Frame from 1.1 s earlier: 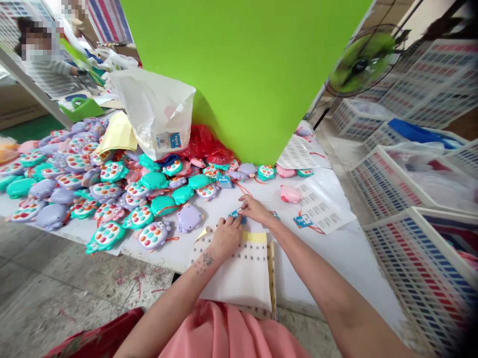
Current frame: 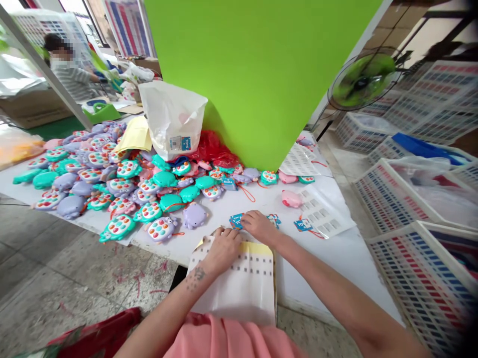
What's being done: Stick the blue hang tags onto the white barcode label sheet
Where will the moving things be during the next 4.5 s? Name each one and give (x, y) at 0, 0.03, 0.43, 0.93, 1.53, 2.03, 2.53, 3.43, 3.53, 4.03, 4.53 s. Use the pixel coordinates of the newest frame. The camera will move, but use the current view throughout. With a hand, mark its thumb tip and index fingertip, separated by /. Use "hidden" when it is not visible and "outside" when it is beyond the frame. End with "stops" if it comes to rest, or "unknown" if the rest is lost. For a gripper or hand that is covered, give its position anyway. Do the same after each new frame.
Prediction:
white barcode label sheet: (238, 278) (238, 278) (238, 278) (238, 278) (238, 278) (233, 270) (236, 272) stops
blue hang tag: (238, 221) (238, 221) (240, 219) (270, 217) (274, 225) stops
right hand: (244, 226)/(242, 225) (244, 226)/(242, 225) (245, 223)/(245, 225) (270, 217)/(264, 214) (271, 232)/(269, 219) (261, 281)/(259, 275) (261, 261)/(257, 260) (253, 247)/(248, 239) (253, 246)/(247, 233) (251, 249)/(242, 238) (251, 239)/(249, 241)

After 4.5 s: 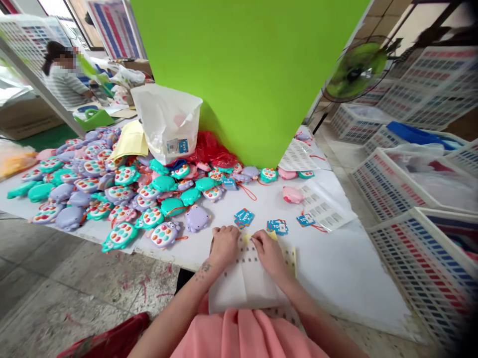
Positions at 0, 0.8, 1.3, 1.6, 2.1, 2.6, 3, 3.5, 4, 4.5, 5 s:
blue hang tag: (243, 217) (242, 217) (242, 220) (241, 219) (242, 219) (242, 219) (241, 219) (242, 220) (240, 222) (265, 215) (277, 225)
left hand: (238, 235)/(238, 238) (248, 240)/(251, 236) (244, 239)/(247, 237) (244, 239)/(246, 238) (244, 238)/(245, 239) (244, 237)/(246, 237) (244, 237)/(247, 236) (246, 242)/(248, 241) (243, 244)/(244, 245) (241, 241)/(241, 242) (241, 238)/(240, 240)
right hand: (256, 239)/(253, 241) (244, 210)/(242, 210) (252, 215)/(251, 217) (249, 216)/(248, 219) (248, 216)/(247, 218) (247, 216)/(247, 218) (246, 218)/(246, 213) (247, 219)/(244, 213) (247, 225)/(245, 225) (268, 216)/(264, 217) (275, 229)/(269, 225)

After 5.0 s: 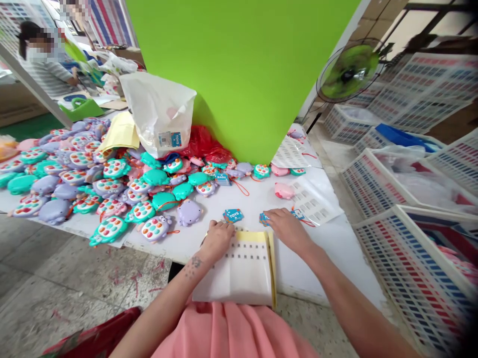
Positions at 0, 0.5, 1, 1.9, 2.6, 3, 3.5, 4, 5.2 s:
blue hang tag: (233, 215) (233, 215) (233, 215) (234, 213) (234, 213) (234, 213) (233, 212) (233, 214) (267, 218)
right hand: (265, 222)/(259, 219) (247, 241)/(241, 233) (245, 245)/(235, 235) (240, 209)/(240, 211) (239, 210)/(239, 213) (239, 210)/(239, 212) (235, 211)/(238, 207) (238, 217)/(234, 210) (271, 218)/(266, 215)

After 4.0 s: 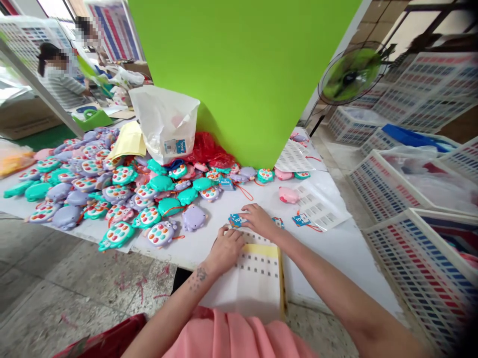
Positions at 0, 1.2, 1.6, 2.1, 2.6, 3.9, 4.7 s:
blue hang tag: (238, 220) (272, 223) stops
left hand: (239, 243)/(241, 244) (235, 239)/(234, 241) (237, 238)/(236, 241) (231, 235)/(229, 241) (231, 235)/(229, 241) (237, 235)/(241, 234) (237, 235)/(240, 234)
right hand: (242, 222)/(238, 216) (275, 224)/(270, 220) (245, 251)/(242, 253) (246, 247)/(239, 233) (242, 247)/(236, 241) (244, 215)/(244, 219) (242, 218)/(242, 213)

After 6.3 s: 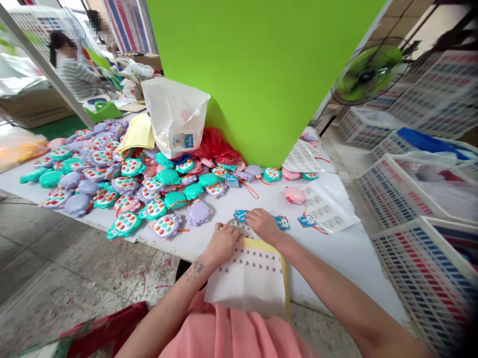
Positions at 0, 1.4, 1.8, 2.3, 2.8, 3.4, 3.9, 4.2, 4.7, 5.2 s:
blue hang tag: (242, 216) (281, 220) stops
left hand: (237, 237)/(238, 239) (235, 233)/(234, 236) (234, 232)/(233, 236) (237, 235)/(237, 236) (241, 232)/(245, 230) (243, 231)/(244, 230) (243, 230)/(244, 230) (244, 230)/(246, 229) (242, 231)/(245, 231) (239, 238)/(241, 240)
right hand: (248, 221)/(245, 223) (248, 244)/(240, 232) (244, 244)/(239, 240) (252, 220)/(251, 222) (247, 212)/(247, 216) (245, 213)/(247, 217) (246, 213)/(247, 216) (246, 213)/(246, 215) (243, 213)/(245, 209) (248, 222)/(242, 214)

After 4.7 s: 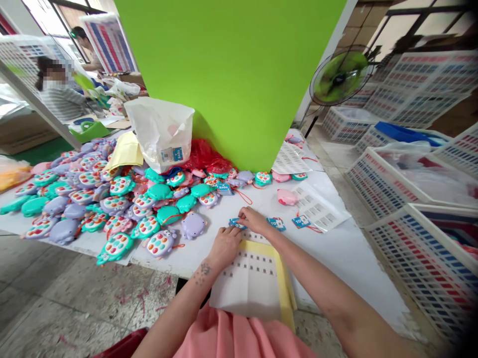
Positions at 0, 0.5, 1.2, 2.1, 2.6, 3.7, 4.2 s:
blue hang tag: (237, 224) (237, 225) (237, 225) (276, 224) stops
left hand: (238, 239)/(241, 239) (236, 248)/(238, 249) (236, 245)/(236, 247) (236, 243)/(237, 245) (230, 245)/(233, 245) (235, 244)/(239, 244) (237, 242)/(240, 240)
right hand: (238, 220)/(240, 217) (243, 230)/(237, 222) (244, 229)/(241, 231) (248, 249)/(240, 249) (246, 251)/(235, 238) (244, 220)/(244, 222) (242, 220)/(242, 223)

